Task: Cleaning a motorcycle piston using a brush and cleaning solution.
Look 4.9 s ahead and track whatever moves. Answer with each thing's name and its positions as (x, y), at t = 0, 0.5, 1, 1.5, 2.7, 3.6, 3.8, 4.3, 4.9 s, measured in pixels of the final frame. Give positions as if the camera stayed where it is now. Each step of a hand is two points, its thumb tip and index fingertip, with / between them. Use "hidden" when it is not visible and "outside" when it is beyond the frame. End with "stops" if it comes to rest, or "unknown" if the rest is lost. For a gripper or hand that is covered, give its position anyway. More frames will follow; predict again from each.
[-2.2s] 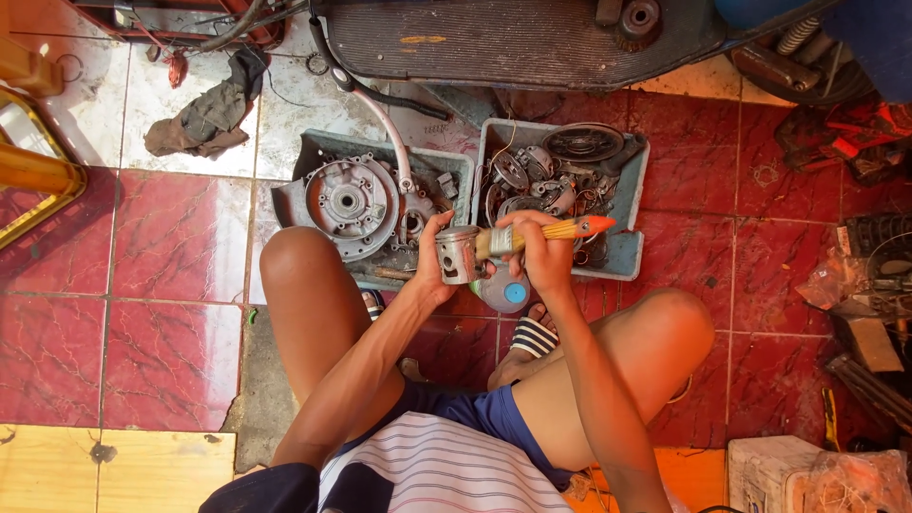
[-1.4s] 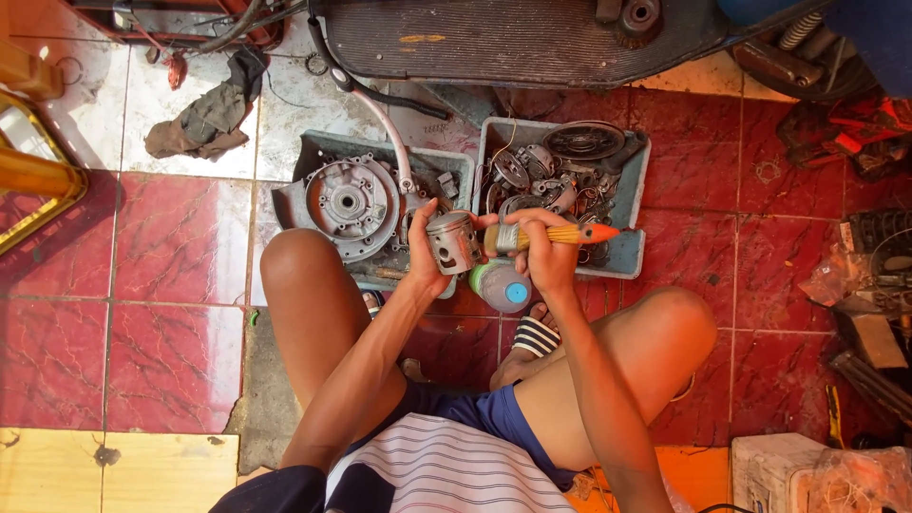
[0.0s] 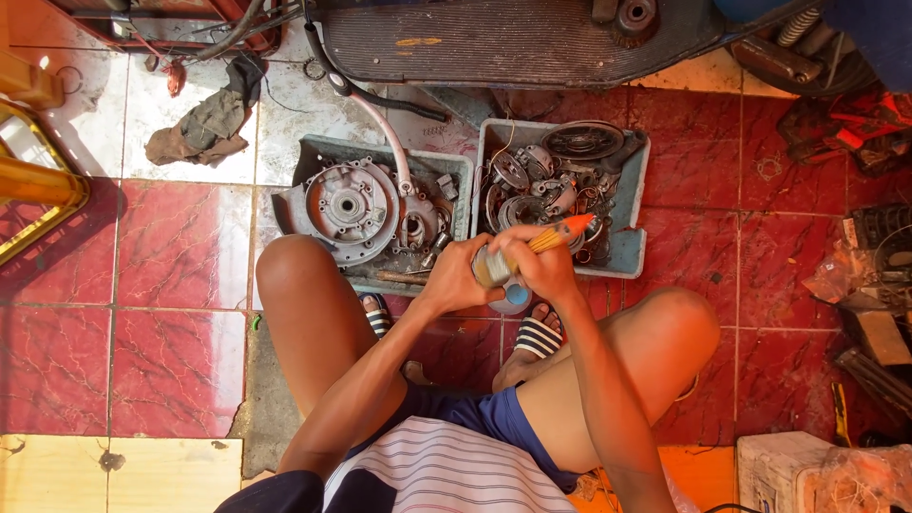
silver metal piston: (487, 266) (484, 261) (482, 260) (483, 264) (485, 267) (480, 262) (479, 261) (474, 256) (470, 252)
left hand: (506, 293)/(495, 255) (501, 288)/(498, 251) (497, 287)/(495, 247) (495, 291)/(496, 250) (498, 294)/(494, 253) (498, 290)/(491, 252) (496, 289)/(491, 249) (490, 283)/(488, 243) (490, 279)/(484, 241)

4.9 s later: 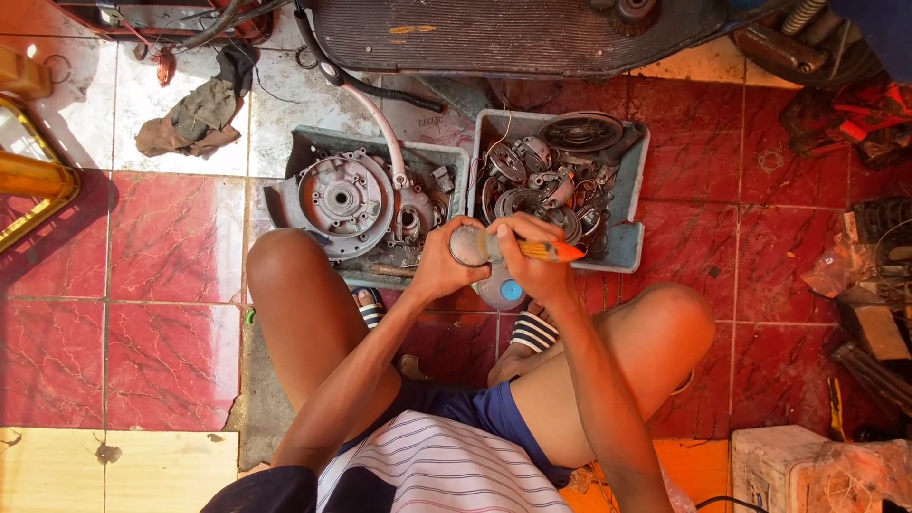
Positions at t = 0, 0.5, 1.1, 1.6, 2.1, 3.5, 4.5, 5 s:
silver metal piston: (469, 245) (462, 241) (468, 247) (484, 267) (481, 259) (476, 252) (461, 238) (459, 238)
yellow paintbrush with orange tip: (526, 249) (533, 241) (544, 235) (533, 241) (525, 250) (530, 228) (532, 230) (543, 230)
left hand: (489, 273)/(483, 234) (483, 264)/(479, 230) (486, 274)/(485, 234) (494, 295)/(488, 251) (497, 286)/(489, 241) (503, 276)/(493, 238) (485, 264)/(477, 225) (479, 266)/(479, 227)
right hand: (503, 220)/(489, 227) (509, 223)/(495, 230) (522, 219)/(506, 225) (511, 224)/(497, 234) (494, 241)/(480, 248) (505, 212)/(486, 210) (510, 215)/(493, 215) (520, 215)/(502, 215)

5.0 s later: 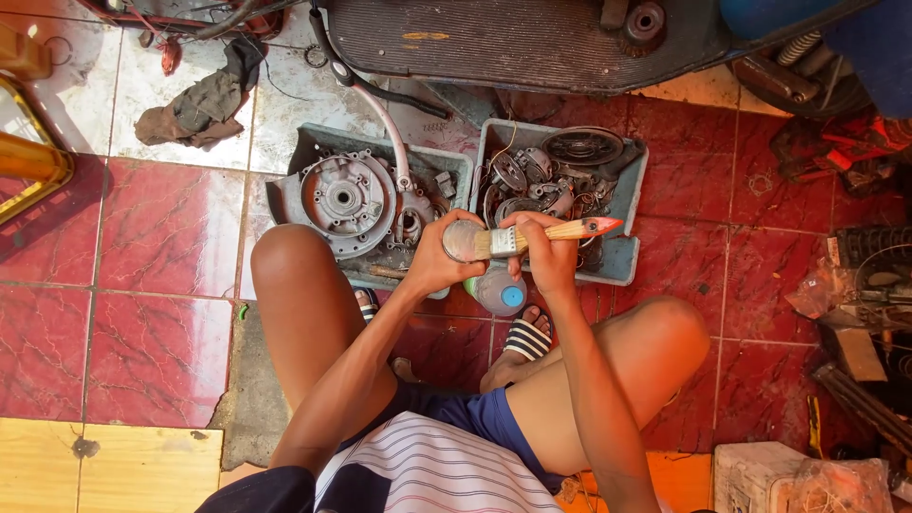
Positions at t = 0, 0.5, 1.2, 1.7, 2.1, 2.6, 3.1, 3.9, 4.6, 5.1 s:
silver metal piston: (462, 241) (472, 251) (474, 254) (480, 261) (478, 257) (471, 248) (467, 242) (458, 233) (465, 224) (463, 226)
left hand: (481, 268)/(482, 230) (490, 276)/(485, 236) (492, 280)/(485, 237) (498, 283)/(493, 246) (497, 282)/(488, 239) (492, 271)/(483, 229) (488, 267)/(480, 226) (490, 260)/(477, 222) (490, 245)/(471, 203) (491, 247)/(468, 203)
right hand: (523, 220)/(505, 219) (516, 216)/(496, 220) (501, 229)/(486, 235) (509, 223)/(492, 225) (520, 215)/(500, 220) (510, 218)/(500, 227) (519, 209)/(504, 228) (542, 203)/(516, 209) (544, 198)/(522, 198) (539, 202)/(515, 207)

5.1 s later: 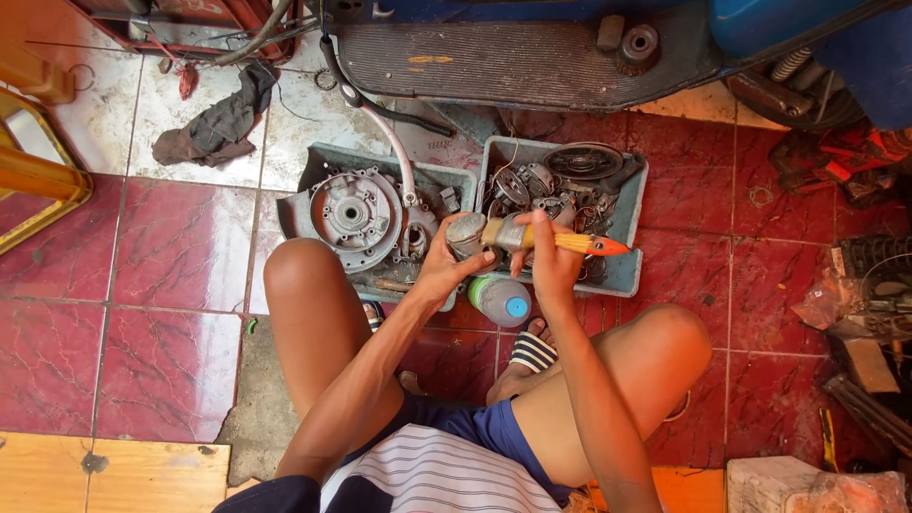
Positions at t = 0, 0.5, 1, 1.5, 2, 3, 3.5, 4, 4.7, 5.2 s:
yellow paintbrush with orange tip: (554, 239) (548, 247) (551, 246) (549, 245) (548, 241) (552, 237) (543, 243) (525, 257) (521, 263) (551, 248)
right hand: (540, 213)/(517, 219) (533, 224)/(508, 234) (540, 224)/(514, 234) (543, 221)/(513, 233) (544, 216)/(513, 227) (535, 211)/(516, 221) (523, 214)/(511, 225) (495, 227)/(492, 228) (495, 231)/(485, 241) (537, 215)/(518, 225)

